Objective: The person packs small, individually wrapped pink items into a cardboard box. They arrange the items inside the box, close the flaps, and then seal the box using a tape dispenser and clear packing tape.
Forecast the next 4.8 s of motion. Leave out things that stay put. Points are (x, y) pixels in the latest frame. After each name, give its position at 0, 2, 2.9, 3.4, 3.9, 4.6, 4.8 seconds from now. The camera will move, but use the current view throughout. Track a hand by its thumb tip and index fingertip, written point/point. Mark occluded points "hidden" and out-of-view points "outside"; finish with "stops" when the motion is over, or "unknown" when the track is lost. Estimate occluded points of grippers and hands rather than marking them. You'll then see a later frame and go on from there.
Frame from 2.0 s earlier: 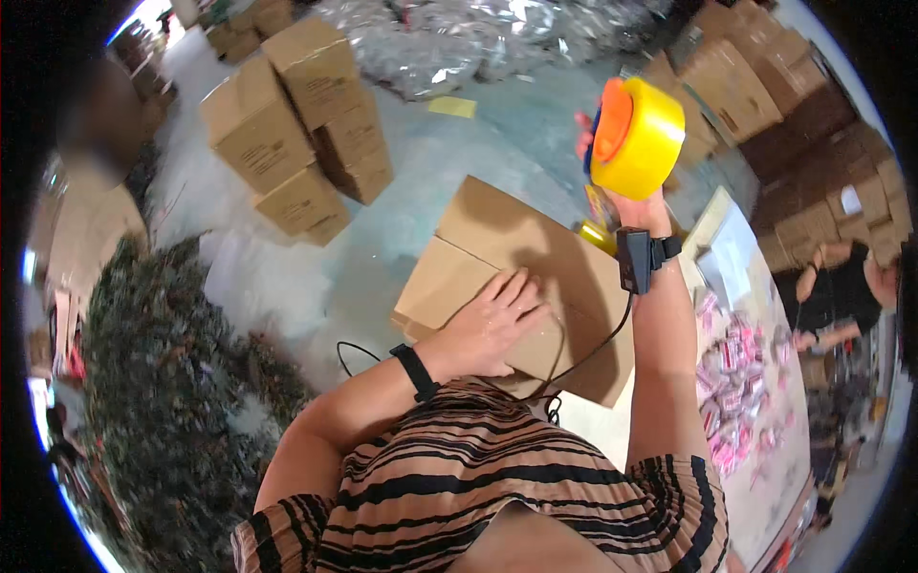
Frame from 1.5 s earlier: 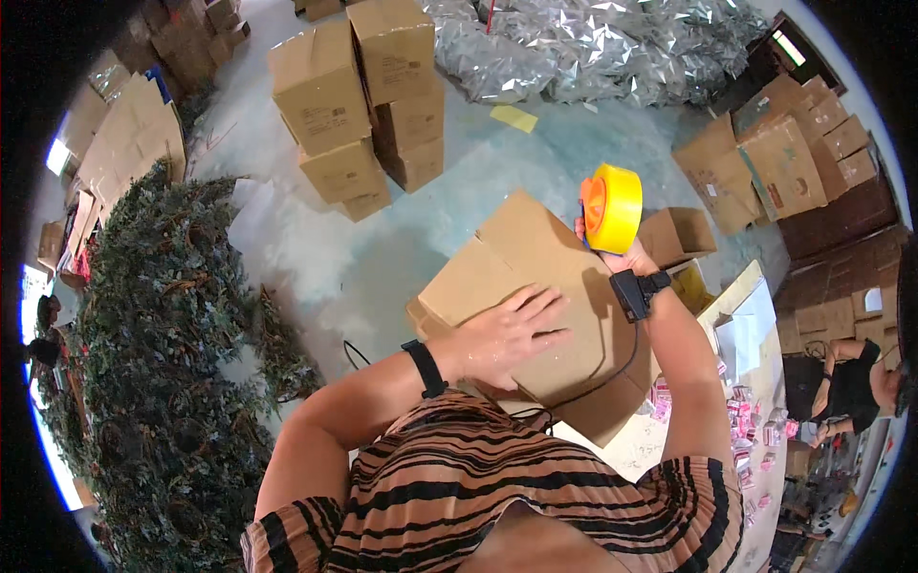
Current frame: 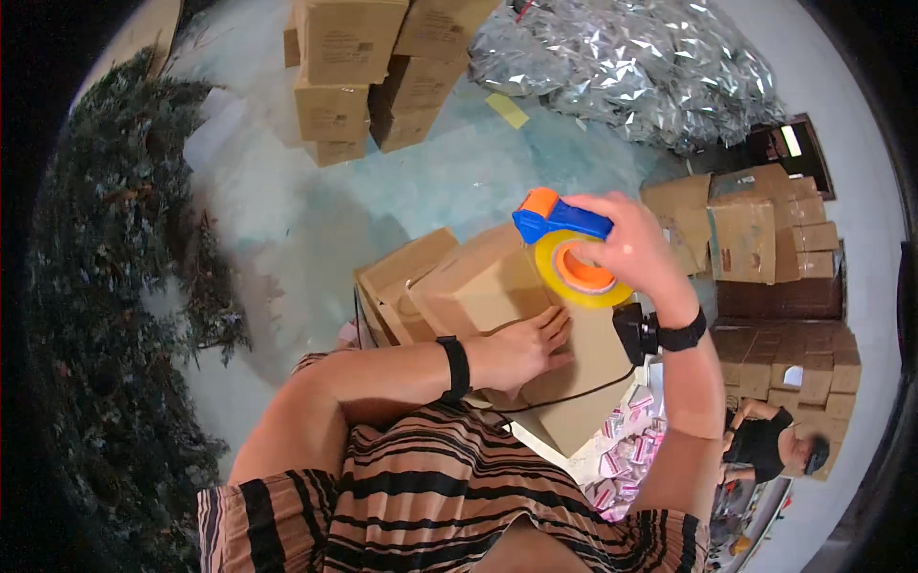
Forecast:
blue and orange tape dispenser with yellowish tape roll: (574, 251) (560, 220) (545, 235) (601, 246) (582, 272) (568, 271) (568, 269)
left hand: (516, 387)/(569, 351) (546, 373)/(572, 349) (554, 375)/(574, 350) (536, 381)/(573, 347) (520, 378)/(565, 350) (490, 261)/(473, 269) (500, 213)/(503, 247)
right hand: (583, 248)/(575, 203) (561, 210)/(543, 177) (528, 216)/(532, 210) (604, 242)/(585, 204) (587, 275)/(594, 229) (575, 276)/(573, 230) (577, 274)/(576, 228)

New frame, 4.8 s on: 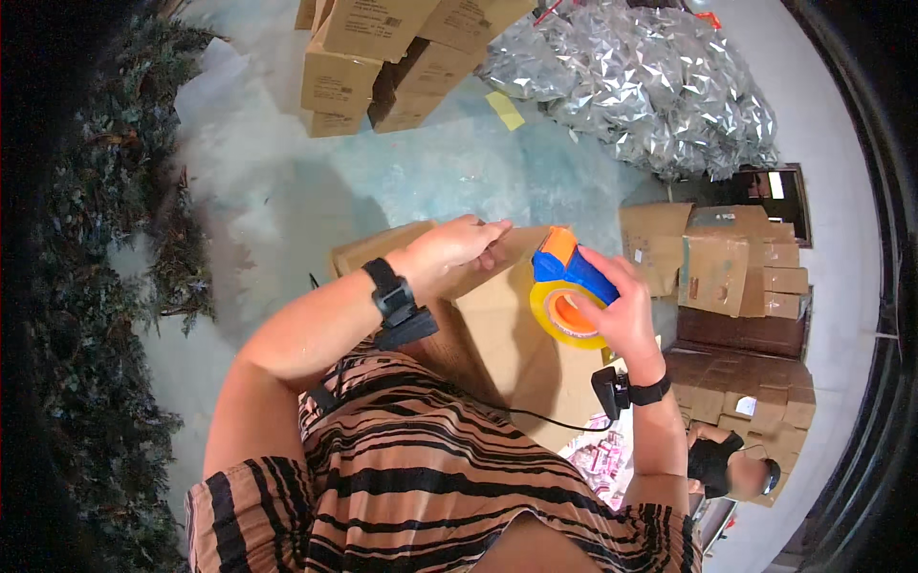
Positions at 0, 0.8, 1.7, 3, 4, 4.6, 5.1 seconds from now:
blue and orange tape dispenser with yellowish tape roll: (571, 289) (572, 290) (570, 291) (570, 304) (555, 303) (559, 312) (586, 359)
brown cardboard box: (516, 332) (516, 332) (516, 332) (526, 329) (527, 344) (520, 356) (529, 342)
left hand: (511, 222)/(505, 256) (530, 237)/(525, 239) (522, 224)/(510, 218) (491, 265)/(490, 239) (605, 269)/(578, 263) (563, 303)/(551, 306) (527, 269)/(556, 296)
right hand: (579, 295)/(585, 252) (579, 298)/(586, 252) (584, 311)/(585, 250) (589, 313)/(579, 263) (564, 306)/(569, 262) (552, 320)/(546, 281) (588, 392)/(584, 352)

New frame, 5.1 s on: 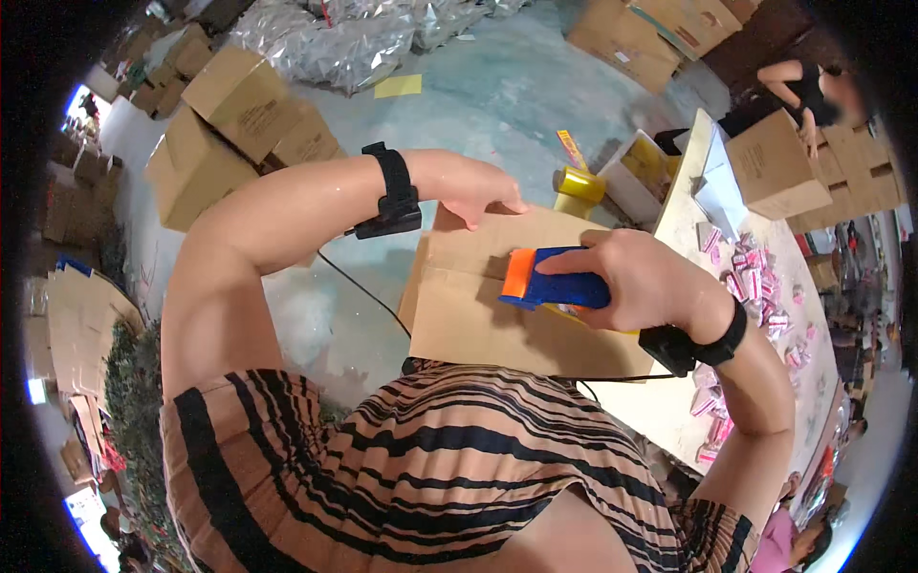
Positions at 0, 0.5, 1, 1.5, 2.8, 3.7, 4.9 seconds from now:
blue and orange tape dispenser with yellowish tape roll: (562, 282) (515, 297) (539, 298) (537, 295) (645, 316) (697, 337) (680, 344)
brown cardboard box: (524, 294) (524, 305) (534, 304) (544, 305) (555, 298) (559, 302) (585, 299)
left hand: (472, 231)/(528, 216) (578, 248)/(563, 255) (564, 257)/(572, 236) (453, 300)/(532, 208) (544, 301)/(574, 213) (536, 313)/(563, 220) (594, 352)/(636, 322)
right hand: (592, 313)/(555, 276) (544, 315)/(529, 296) (571, 327)/(555, 303) (563, 319)/(551, 296) (662, 343)/(642, 313) (711, 365)/(696, 332) (685, 369)/(678, 340)

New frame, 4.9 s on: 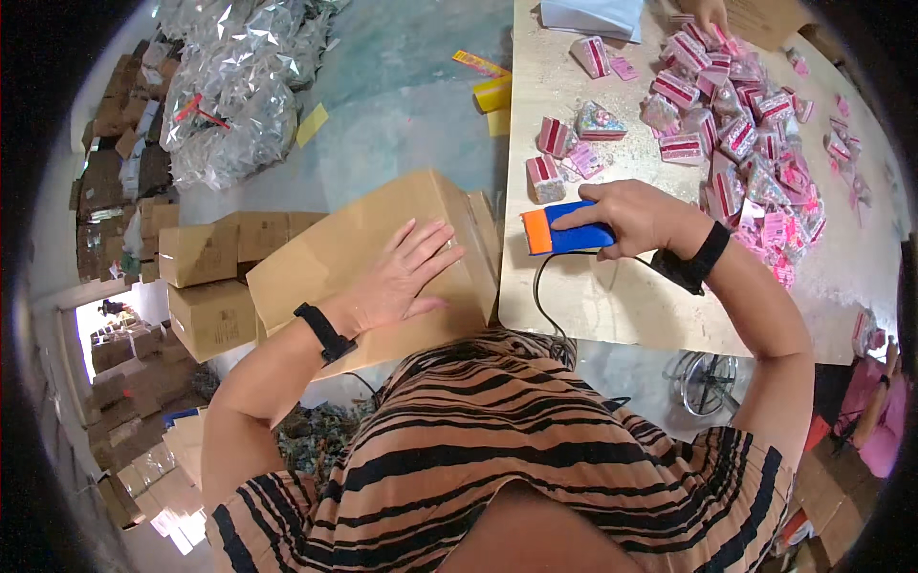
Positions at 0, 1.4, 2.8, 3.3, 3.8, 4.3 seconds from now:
blue and orange tape dispenser with yellowish tape roll: (569, 229) (593, 303) (423, 430) (485, 387) (495, 363) (500, 366)
left hand: (441, 306)/(464, 249) (473, 308)/(462, 275) (421, 347)/(434, 357) (434, 113)/(434, 125) (456, 115)/(452, 123) (464, 143)/(451, 148)
right hand: (604, 257)/(558, 229) (595, 336)/(596, 296) (426, 450)/(417, 442) (475, 412)/(492, 389) (480, 393)/(502, 360) (485, 392)/(507, 361)

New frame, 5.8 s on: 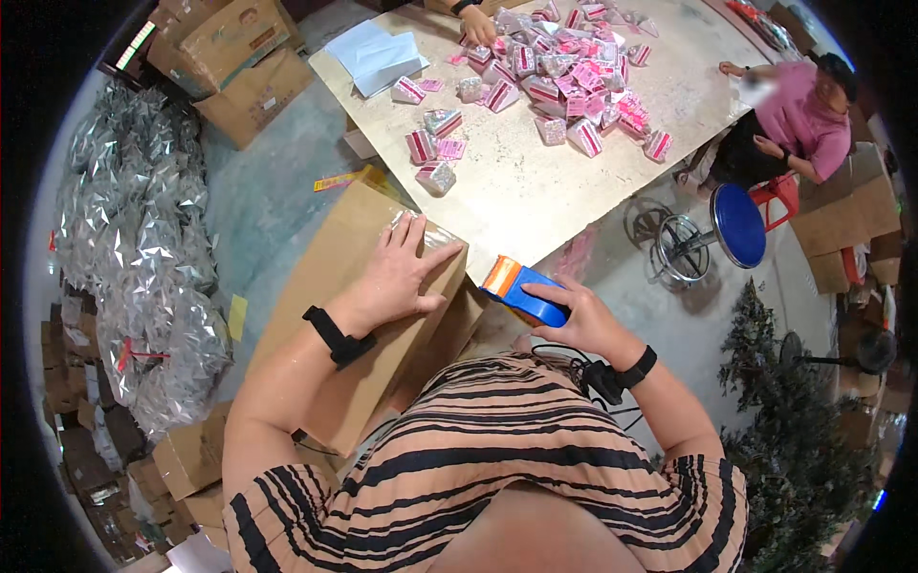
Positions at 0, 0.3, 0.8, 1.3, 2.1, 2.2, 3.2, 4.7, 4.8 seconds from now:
blue and orange tape dispenser with yellowish tape roll: (525, 292) (520, 291) (513, 283) (525, 290) (524, 207) (525, 207) (516, 215) stops
left hand: (437, 299)/(460, 242) (434, 300)/(460, 246) (435, 300)/(465, 252) (436, 300)/(466, 254) (422, 272)/(417, 221) (416, 263)/(408, 217) (368, 208)/(349, 175) (392, 221)/(368, 187) (388, 220)/(362, 189)
right hand: (538, 332)/(527, 286) (538, 327)/(522, 285) (531, 315)/(514, 280) (545, 324)/(525, 285) (540, 199)/(542, 183) (540, 198)/(543, 185) (418, 304)/(400, 241) (480, 225)/(483, 227) (491, 233)/(491, 263)

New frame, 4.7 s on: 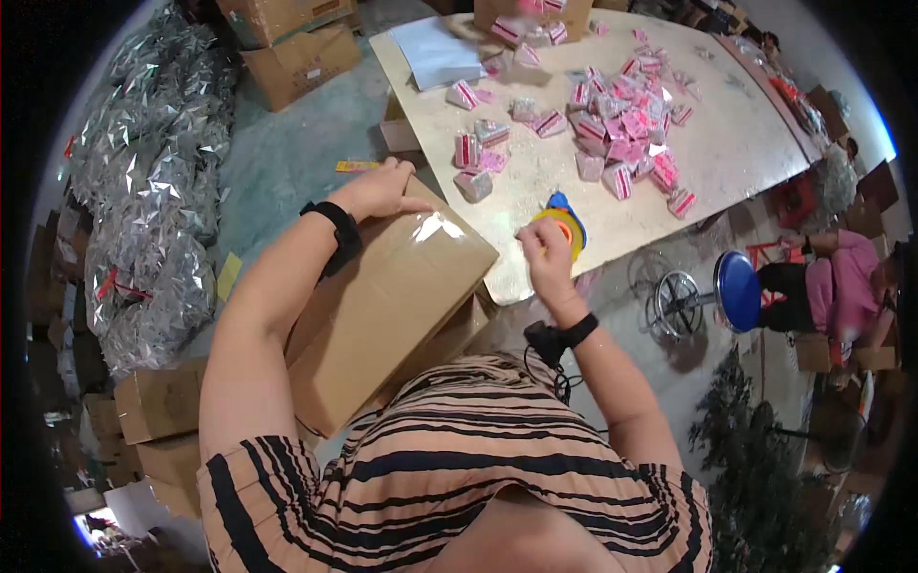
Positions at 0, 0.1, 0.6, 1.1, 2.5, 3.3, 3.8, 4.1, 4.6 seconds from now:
blue and orange tape dispenser with yellowish tape roll: (559, 229) (559, 229) (559, 229) (561, 229) (506, 272) (339, 498) (388, 519) (354, 495) (349, 483)
brown cardboard box: (384, 301) (381, 301) (384, 296) (381, 302) (363, 300) stops
left hand: (428, 212)/(409, 174) (424, 210)/(404, 174) (424, 208)/(406, 171) (420, 211)/(411, 180) (493, 301)/(479, 246) (336, 417)/(348, 421) (247, 318)/(249, 325) (252, 293)/(254, 298) (264, 289)/(265, 295)
right hand: (517, 235)/(517, 239) (525, 246)/(516, 274) (489, 256)/(480, 233) (514, 250)/(518, 233) (539, 269)/(552, 219) (402, 492)/(369, 458) (427, 528)/(407, 499) (395, 507)/(376, 473) (386, 498)/(368, 465)

